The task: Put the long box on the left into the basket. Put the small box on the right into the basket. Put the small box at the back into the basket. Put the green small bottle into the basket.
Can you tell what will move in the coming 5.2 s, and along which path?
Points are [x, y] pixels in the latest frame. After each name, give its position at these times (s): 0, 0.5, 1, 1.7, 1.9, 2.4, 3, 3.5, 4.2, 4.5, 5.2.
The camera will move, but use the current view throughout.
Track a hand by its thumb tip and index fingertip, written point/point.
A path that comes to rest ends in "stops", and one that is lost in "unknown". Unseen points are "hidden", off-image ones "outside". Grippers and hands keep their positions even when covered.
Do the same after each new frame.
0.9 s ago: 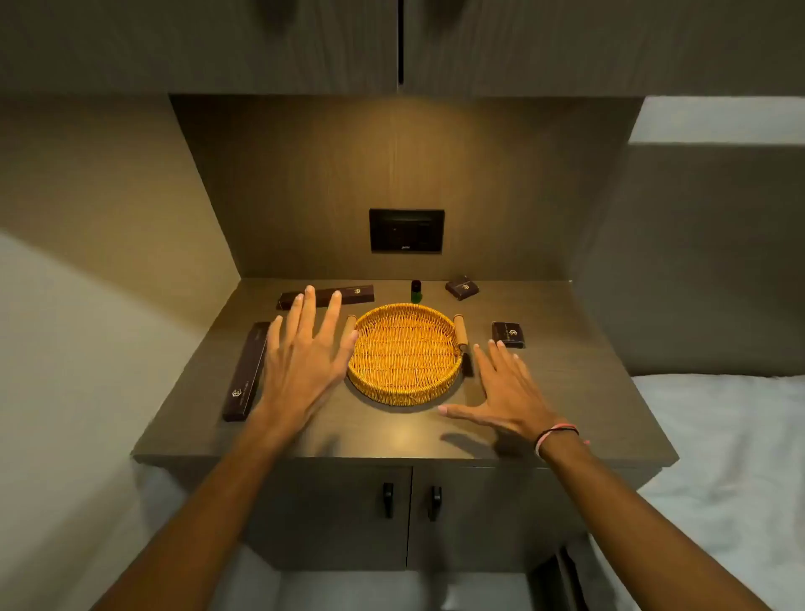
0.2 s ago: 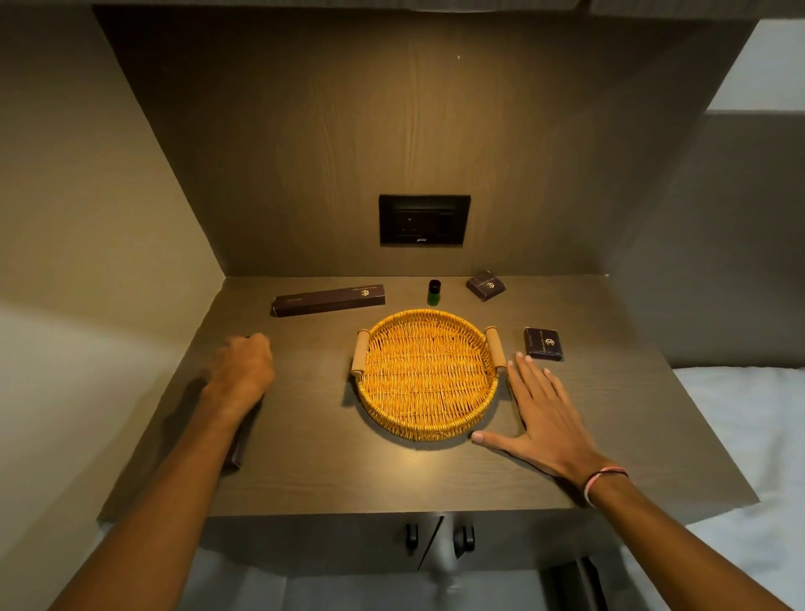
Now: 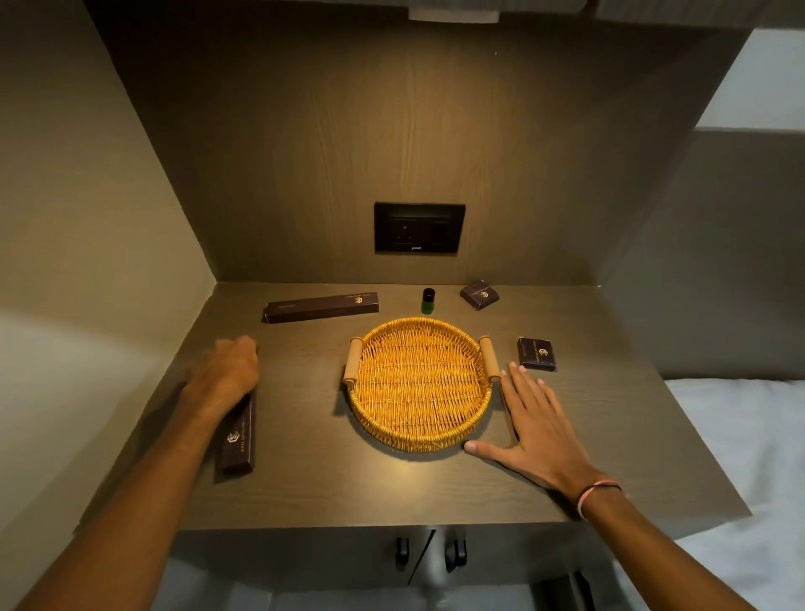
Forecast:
long brown box: [239, 422] [376, 334] [376, 358] stops
small square brown box: [536, 353] [536, 353] [536, 353] [536, 353] [534, 352] [491, 317] [426, 417] stops
small square brown box: [479, 295] [479, 295] [479, 295] [479, 295] [479, 295] [479, 295] [479, 295] [474, 296] [421, 382] stops
left hand: [258, 363]/[256, 351] [401, 302]/[396, 266] [398, 324]/[389, 296] [326, 369]/[308, 337] stops
right hand: [471, 446]/[504, 367] [471, 446]/[504, 367] [470, 443]/[504, 366] [502, 415]/[501, 388] [534, 359]/[534, 331] [482, 353]/[483, 307] [434, 350]/[438, 328] [471, 305]/[472, 291] [425, 394]/[410, 366] [427, 331]/[417, 308] [423, 317]/[429, 298]

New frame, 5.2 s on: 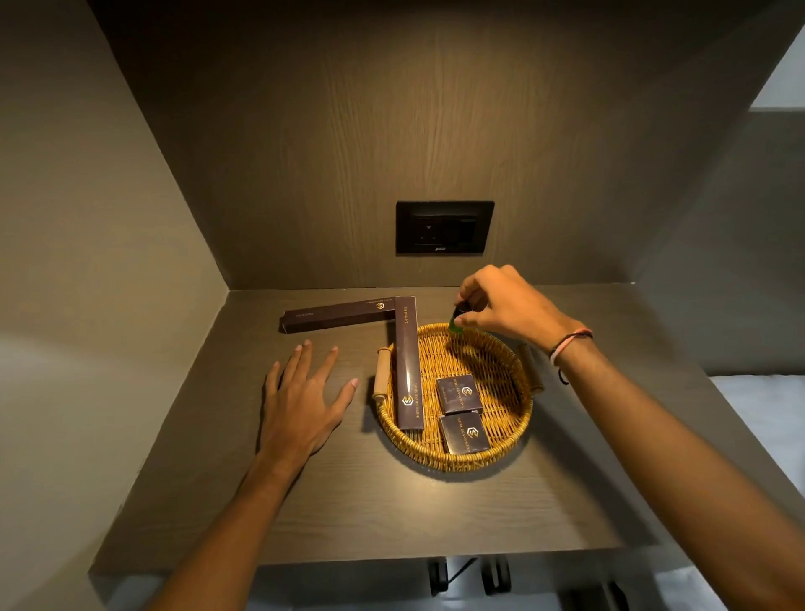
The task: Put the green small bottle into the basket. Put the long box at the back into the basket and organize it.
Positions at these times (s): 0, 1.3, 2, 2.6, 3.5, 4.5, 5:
long brown box: [337, 315] [348, 312] [449, 318] [513, 356] [496, 358] stops
small green bottle: [458, 319] [436, 334] stops
round wicker basket: [453, 396] [453, 396] [453, 396] [453, 396] [453, 396] [424, 399] [414, 415]
left hand: [351, 380]/[330, 345] [326, 325]/[334, 297] [415, 290]/[437, 278] [486, 322]/[497, 316] [429, 291]/[444, 253] [369, 332]/[373, 316] [358, 343]/[355, 326]
right hand: [454, 322]/[458, 301] [534, 352]/[540, 335] [533, 351]/[539, 339] [533, 351]/[539, 338] [533, 352]/[536, 338] [499, 346]/[484, 337] [487, 359]/[474, 349]

